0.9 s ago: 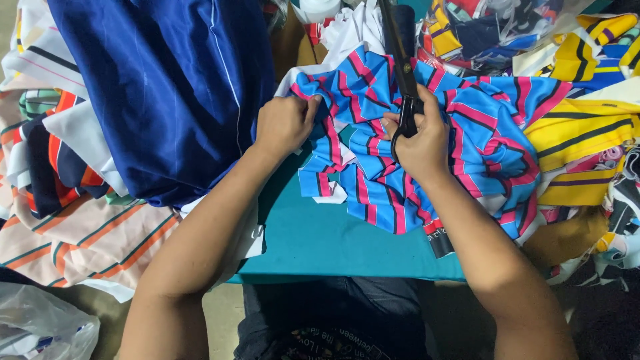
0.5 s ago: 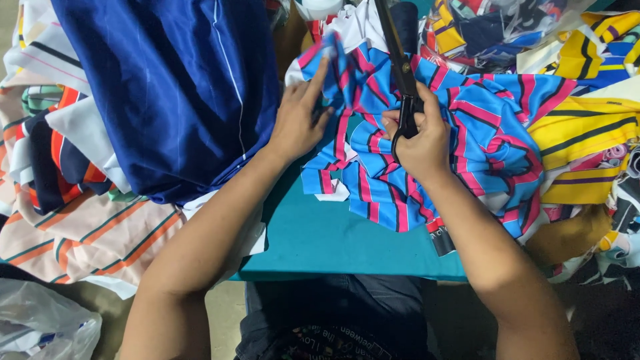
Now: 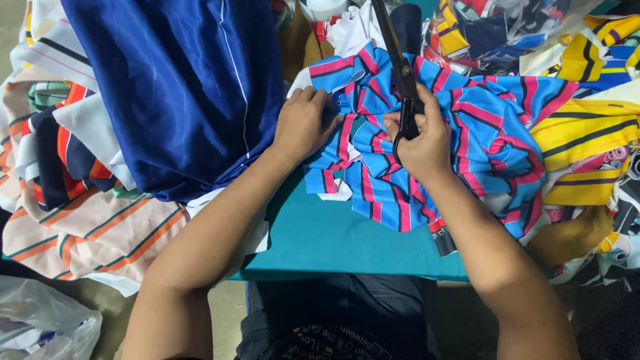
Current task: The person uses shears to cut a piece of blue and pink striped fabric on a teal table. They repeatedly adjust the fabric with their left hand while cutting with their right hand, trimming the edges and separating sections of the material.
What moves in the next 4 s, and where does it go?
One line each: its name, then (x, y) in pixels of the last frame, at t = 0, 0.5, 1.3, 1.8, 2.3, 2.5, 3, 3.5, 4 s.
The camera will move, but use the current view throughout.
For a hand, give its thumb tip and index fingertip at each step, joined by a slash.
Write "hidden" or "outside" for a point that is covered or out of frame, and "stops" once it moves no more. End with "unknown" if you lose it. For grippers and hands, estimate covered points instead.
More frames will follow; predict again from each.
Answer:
black shears: (406, 82) (407, 81) (415, 79) (377, 95) (393, 84) (403, 77) (390, 84) (401, 77) (400, 77)
left hand: (339, 120)/(329, 106) (348, 121)/(343, 117) (332, 87)/(333, 117) (321, 109)/(316, 99) (343, 105)/(337, 81) (340, 98)/(340, 60) (333, 95)/(334, 73) (324, 93)/(323, 75) (321, 92)/(345, 79)
right hand: (388, 122)/(410, 85) (388, 120)/(412, 83) (392, 116)/(421, 82) (361, 146)/(390, 90) (373, 133)/(404, 82) (379, 125)/(415, 72) (372, 133)/(401, 82) (377, 126)/(410, 78) (382, 123)/(412, 79)

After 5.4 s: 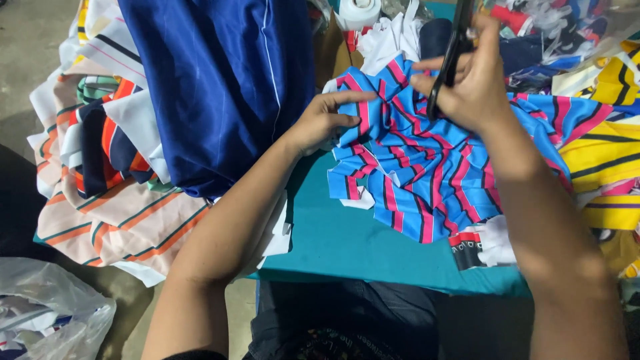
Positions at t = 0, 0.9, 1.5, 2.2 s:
black shears: (459, 35) (419, 169) (398, 205) (386, 193)
left hand: (357, 120)/(374, 95) (347, 117)/(370, 124) (356, 106)/(368, 90) (369, 133)/(371, 76)
right hand: (413, 81)/(457, 21) (455, 212)/(407, 180) (447, 258)/(387, 217) (399, 235)/(374, 196)

